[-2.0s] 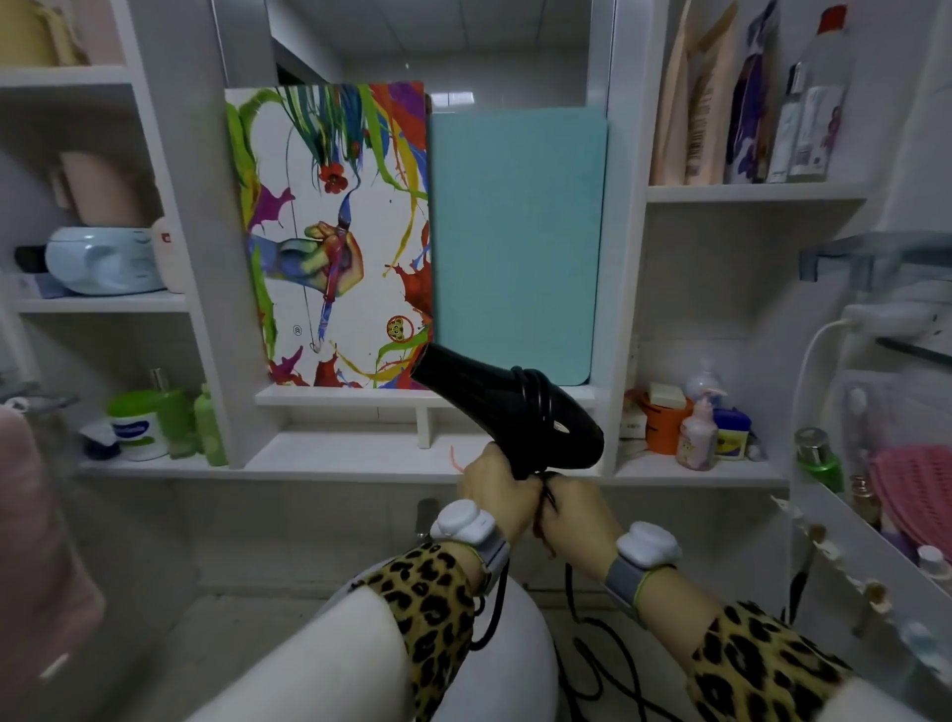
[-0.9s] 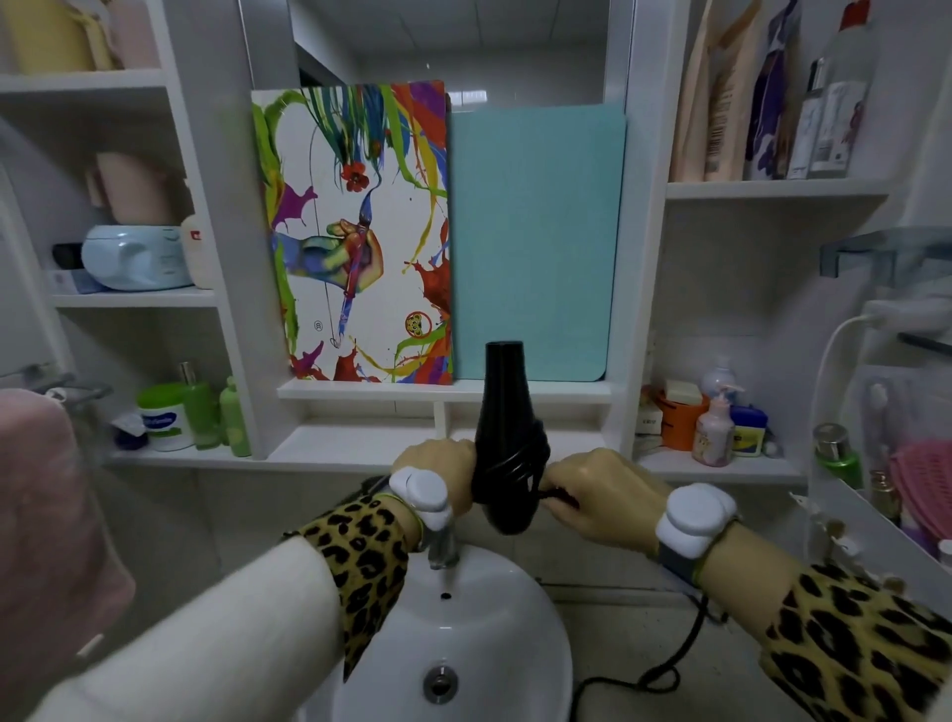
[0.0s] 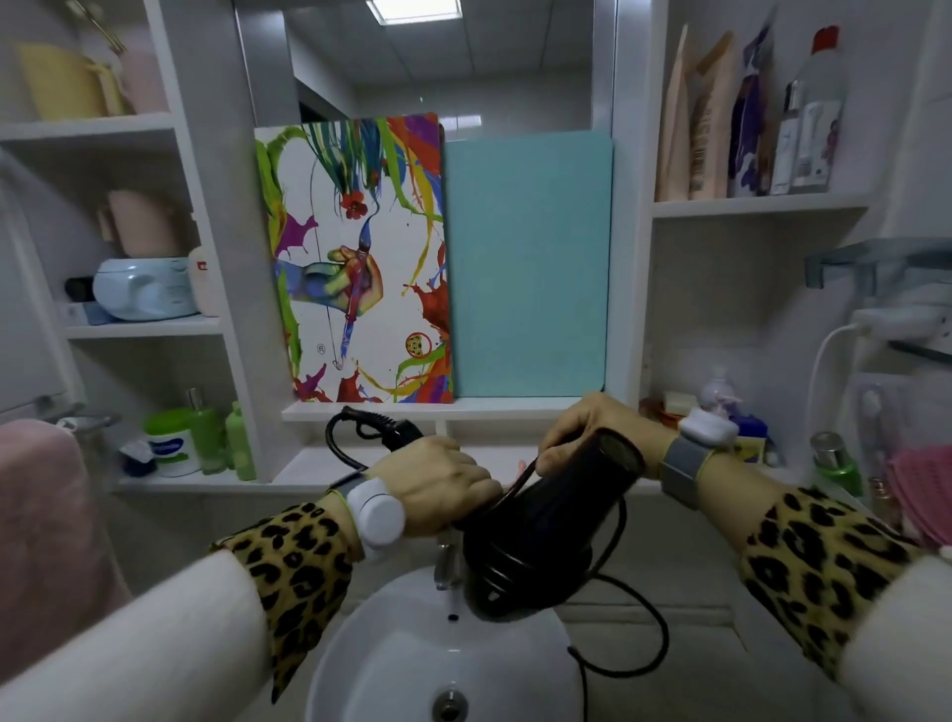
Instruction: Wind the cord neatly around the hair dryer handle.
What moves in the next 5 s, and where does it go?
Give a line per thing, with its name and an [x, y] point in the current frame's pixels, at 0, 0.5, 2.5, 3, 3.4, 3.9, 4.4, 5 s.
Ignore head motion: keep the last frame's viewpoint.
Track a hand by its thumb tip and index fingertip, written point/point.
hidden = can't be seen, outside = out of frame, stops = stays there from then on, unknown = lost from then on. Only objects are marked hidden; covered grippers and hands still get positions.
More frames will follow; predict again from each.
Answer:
black hair dryer with cord: [538, 536] [548, 423] [587, 473] [577, 431] [558, 414] [562, 378] [522, 467] [544, 541]
left hand: [475, 498]/[477, 495] [518, 468]/[506, 422] [533, 492]/[538, 459] [542, 475]/[531, 446] [532, 470]/[524, 447] [526, 432]/[516, 407] [472, 457]/[476, 461] [490, 460]/[494, 473]
right hand: [542, 466]/[547, 468] [516, 482]/[513, 512] [593, 522]/[578, 512] [554, 547]/[545, 541] [580, 515]/[578, 520] [531, 458]/[529, 490] [534, 512]/[539, 513] [541, 493]/[545, 473]

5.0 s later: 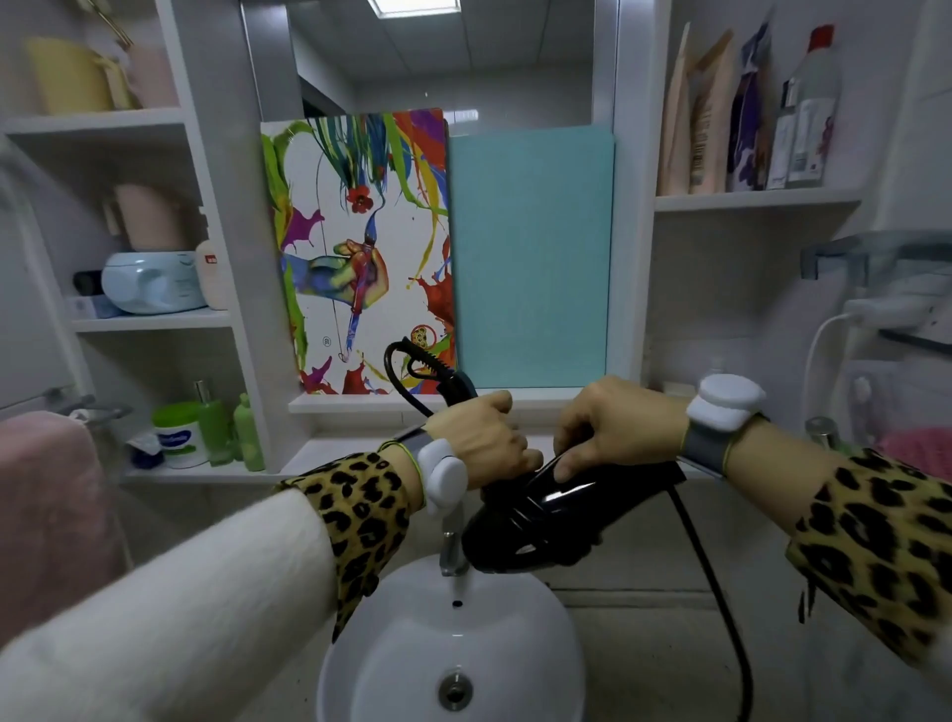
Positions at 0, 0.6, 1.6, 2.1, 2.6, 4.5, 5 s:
black hair dryer with cord: [553, 518] [522, 556] [515, 475] [550, 553] [582, 412] [575, 444] [551, 443]
left hand: [500, 443]/[503, 456] [470, 468]/[475, 479] [471, 449]/[472, 452] [495, 458]/[520, 460] [548, 453]/[539, 420] [541, 480]/[538, 441] [485, 460]/[491, 439]
right hand: [551, 473]/[553, 454] [581, 426]/[585, 433] [531, 504]/[542, 502] [578, 473]/[570, 472] [561, 492]/[548, 497] unknown

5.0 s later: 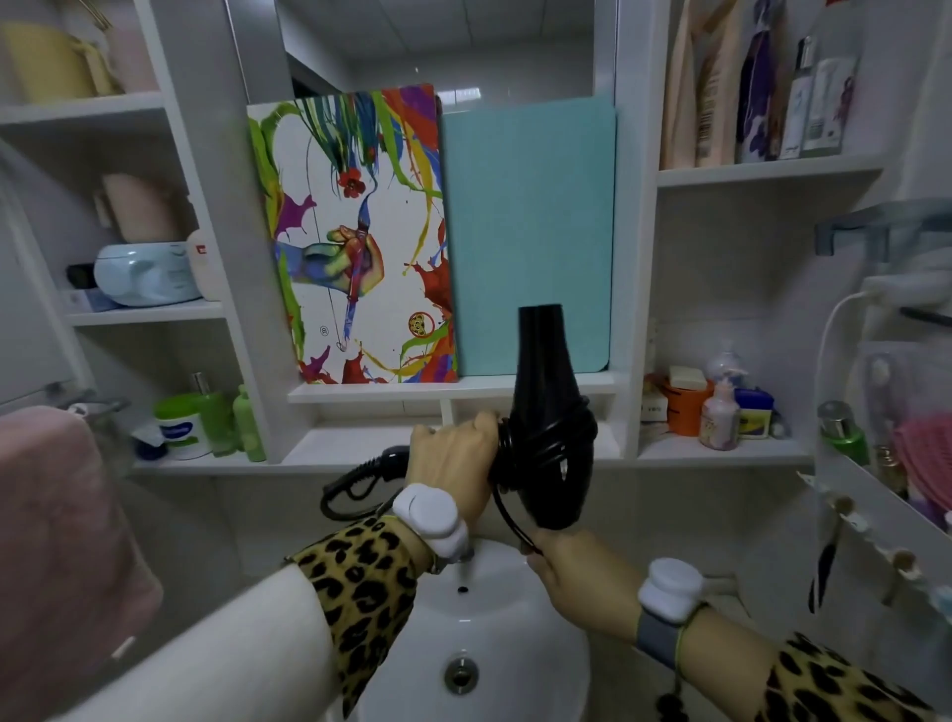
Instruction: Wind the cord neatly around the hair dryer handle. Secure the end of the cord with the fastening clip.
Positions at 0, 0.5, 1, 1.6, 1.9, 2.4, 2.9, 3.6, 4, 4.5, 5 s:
black hair dryer with cord: [550, 432] [541, 564] [592, 539] [589, 428] [587, 420] [573, 407] [562, 414] [553, 419] [439, 412] [391, 413] [383, 399]
pink cable tie: [512, 456] [512, 456] [512, 456] [512, 456] [512, 456] [512, 456] [512, 456] [512, 456] [512, 456] [457, 417] [440, 416]
left hand: [482, 450]/[487, 429] [511, 494]/[529, 485] [513, 513]/[547, 434] [571, 486]/[564, 450] [584, 483]/[571, 463] [601, 483]/[558, 452] [605, 476]/[555, 460] [600, 472]/[542, 450] [488, 455]/[446, 449] [436, 447]/[405, 441] [432, 431]/[419, 426]
right hand: [527, 549]/[533, 555] [536, 506]/[540, 487] [590, 458]/[582, 478] [586, 510]/[586, 532] [598, 518]/[591, 529] [596, 496]/[588, 507] [602, 518]/[575, 503] [594, 525]/[568, 483] [541, 499]/[511, 484] [475, 444]/[484, 460] [481, 447]/[478, 454]

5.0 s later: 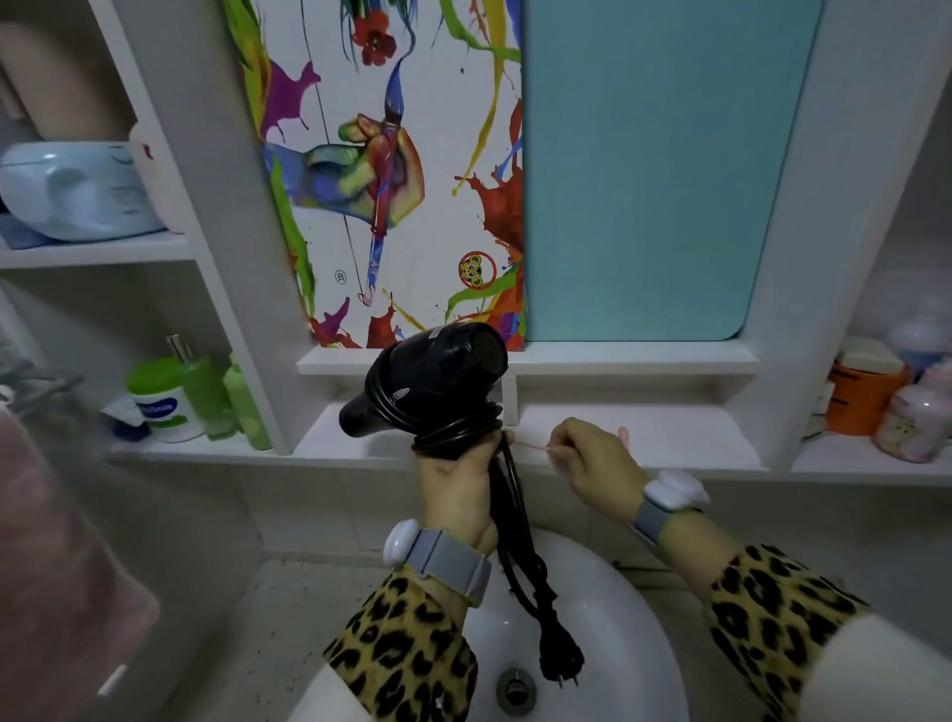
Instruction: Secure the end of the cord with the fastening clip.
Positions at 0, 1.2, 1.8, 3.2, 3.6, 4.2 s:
black hair dryer with cord: [428, 384] [511, 318] [525, 305] [495, 305] [499, 320] [593, 349]
pink cable tie: [547, 448] [731, 551] [737, 517] [758, 495] [701, 540] [723, 548]
left hand: [501, 435]/[479, 421] [593, 370]/[569, 343] [607, 356]/[594, 332] [594, 348]/[540, 342] [581, 364]/[539, 356] [667, 410]/[614, 392]
right hand: [562, 449]/[558, 459] [647, 516]/[653, 519] [675, 514]/[657, 488] [685, 443]/[681, 461] [638, 475]/[632, 458] [641, 553]/[632, 545]

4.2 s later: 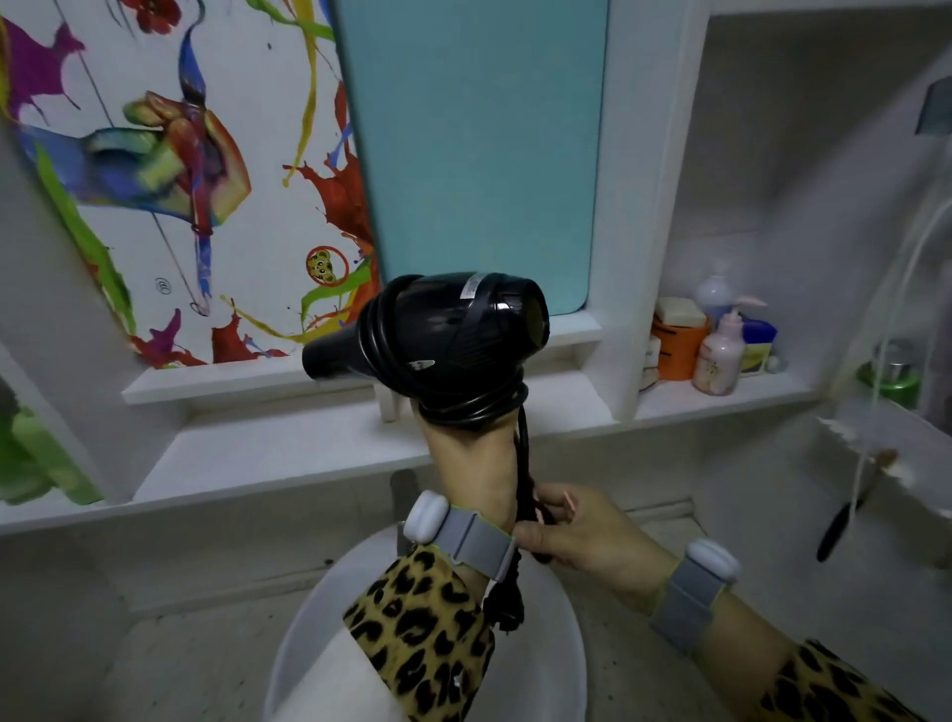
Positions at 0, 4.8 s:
black hair dryer with cord: [443, 336] [665, 569]
pink cable tie: [550, 511] [645, 638]
left hand: [515, 386]/[471, 375] [644, 662]/[646, 656]
right hand: [505, 524]/[502, 516] [649, 641]/[638, 612]

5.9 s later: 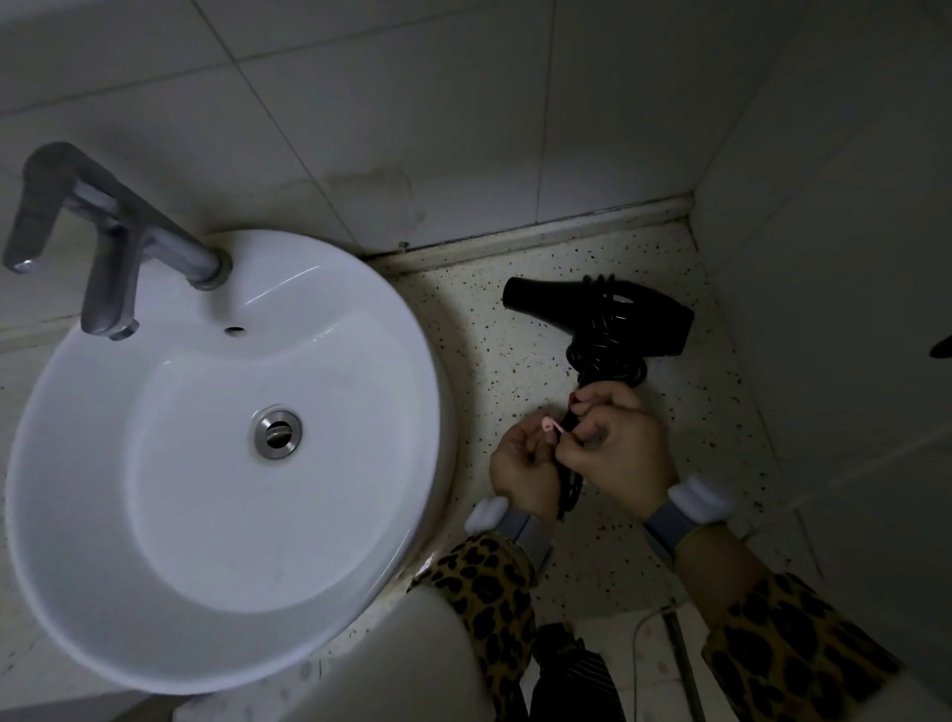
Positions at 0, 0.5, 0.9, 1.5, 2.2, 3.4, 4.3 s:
left hand: [549, 429]/[550, 423] [546, 439]/[546, 429] [550, 441]/[547, 428] [550, 437]/[546, 428] [548, 437]/[548, 429] [541, 434]/[550, 422] [523, 409]/[539, 409]
right hand: [561, 440]/[577, 450] [556, 435]/[580, 452] [556, 444]/[579, 453] [558, 436]/[580, 451] [559, 423]/[577, 445] [553, 428]/[557, 424] [569, 460]/[580, 462]

